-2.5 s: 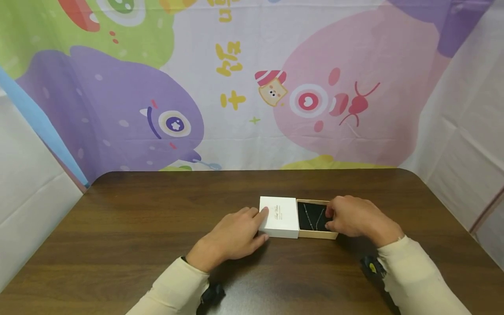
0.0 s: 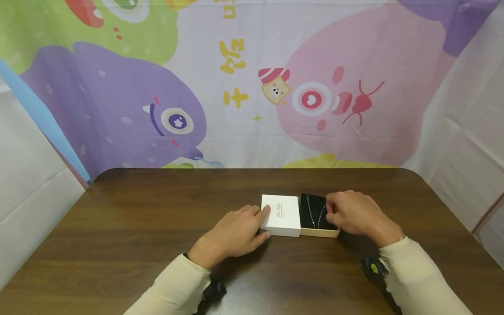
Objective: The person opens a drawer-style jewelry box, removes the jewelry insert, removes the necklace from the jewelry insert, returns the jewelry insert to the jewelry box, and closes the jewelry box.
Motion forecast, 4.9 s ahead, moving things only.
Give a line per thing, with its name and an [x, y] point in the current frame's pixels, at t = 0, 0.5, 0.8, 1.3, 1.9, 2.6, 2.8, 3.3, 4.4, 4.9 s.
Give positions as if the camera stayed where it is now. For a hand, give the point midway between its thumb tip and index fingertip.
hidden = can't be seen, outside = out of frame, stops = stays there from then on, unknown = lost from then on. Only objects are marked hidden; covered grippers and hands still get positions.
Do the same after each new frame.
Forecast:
black foam jewelry insert: [317, 213] [318, 210] [318, 210] [318, 209] [320, 205] [317, 199] [316, 199] [315, 193] [315, 185] [317, 182]
silver pendant necklace: [316, 219] [317, 217] [317, 217] [317, 216] [319, 213] [316, 207] [316, 207] [313, 202] [312, 194] [312, 191]
right hand: [325, 213] [325, 209] [325, 209] [325, 207] [326, 205] [324, 199] [325, 199] [324, 195] [326, 187] [327, 186]

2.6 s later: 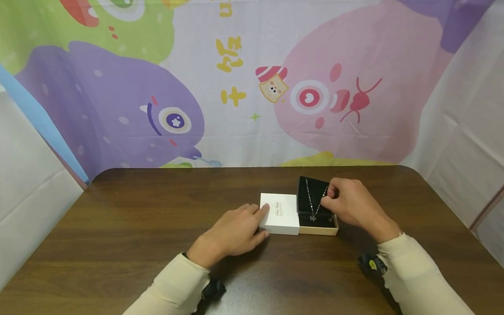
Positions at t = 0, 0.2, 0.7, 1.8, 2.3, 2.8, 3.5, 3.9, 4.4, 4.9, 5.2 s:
black foam jewelry insert: [315, 197] [315, 197] [313, 191] [313, 183] [315, 180] [315, 178] [315, 174] [315, 175] [309, 178] [310, 176] [307, 179]
silver pendant necklace: [314, 206] [314, 206] [312, 200] [310, 192] [310, 189] [311, 187] [311, 184] [309, 185] [304, 189] stops
right hand: [323, 197] [323, 197] [323, 193] [324, 186] [326, 185] [327, 183] [329, 180] [327, 181] [323, 185] stops

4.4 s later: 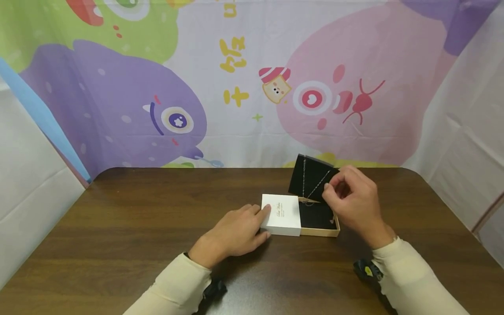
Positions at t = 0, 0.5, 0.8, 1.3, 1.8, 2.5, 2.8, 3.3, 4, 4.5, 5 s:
black foam jewelry insert: [311, 179] [312, 177] [309, 180] [305, 182] [301, 184] [299, 184] [298, 185] [296, 186] [293, 189] stops
silver pendant necklace: [306, 190] [307, 189] [303, 191] [300, 193] [296, 195] [294, 196] [293, 196] [291, 198] [289, 200] stops
left hand: [267, 216] [267, 217] [267, 217] [267, 217] [267, 217] [267, 217] [267, 217] [269, 216] [268, 216] [269, 214] [279, 218]
right hand: [325, 186] [326, 185] [322, 187] [318, 189] [314, 190] [311, 191] [310, 192] [309, 193] [305, 195] stops

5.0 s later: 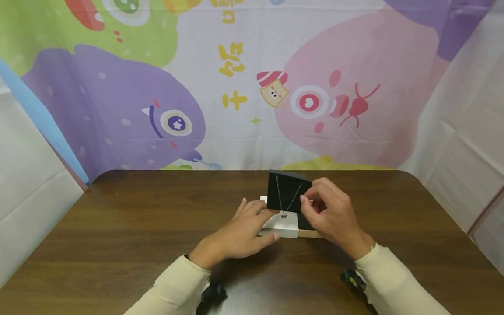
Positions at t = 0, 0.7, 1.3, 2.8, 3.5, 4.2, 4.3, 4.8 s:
black foam jewelry insert: [289, 192] [288, 195] [288, 195] [280, 204] [280, 203] [279, 205] stops
silver pendant necklace: [285, 204] [285, 206] [288, 209] [288, 219] [287, 217] [284, 214] [284, 214] [281, 208]
left hand: [276, 220] [283, 222] [288, 223] [289, 218] [286, 211] [283, 206] stops
right hand: [300, 197] [300, 198] [299, 198] [295, 204] stops

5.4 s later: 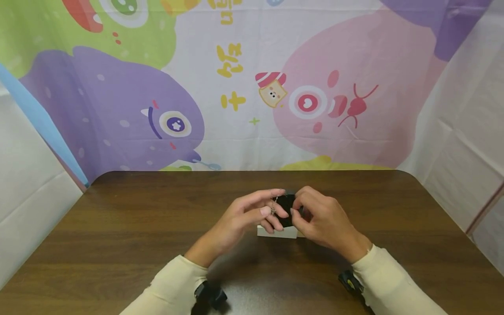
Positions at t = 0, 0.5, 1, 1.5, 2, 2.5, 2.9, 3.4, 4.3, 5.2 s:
black foam jewelry insert: [280, 210] [278, 214] [278, 216] [278, 218] [277, 218] [276, 218] [276, 218] [275, 218] [274, 224] [280, 233]
silver pendant necklace: [274, 207] [270, 203] [269, 204] [272, 202] [270, 198] [271, 197] [271, 197] [272, 198] [269, 198] [270, 203]
left hand: [274, 197] [271, 193] [271, 196] [271, 194] [266, 193] [261, 191] [257, 189] stops

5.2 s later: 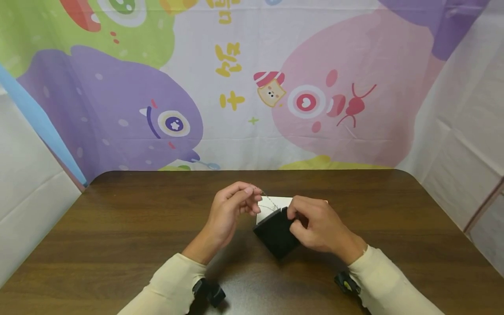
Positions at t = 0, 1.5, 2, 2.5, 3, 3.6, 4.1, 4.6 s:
black foam jewelry insert: [279, 233] [278, 240] [277, 240] [277, 233] [278, 229] [282, 221] [287, 212] [287, 212]
silver pendant necklace: [269, 202] [269, 206] [267, 206] [257, 208] [244, 216] stops
left hand: [254, 189] [253, 187] [249, 184] [241, 178] [242, 180] [239, 179] [239, 179] [234, 176]
right hand: [291, 217] [289, 222] [289, 220] [290, 215] [292, 213] [294, 206] [299, 200] [298, 200]

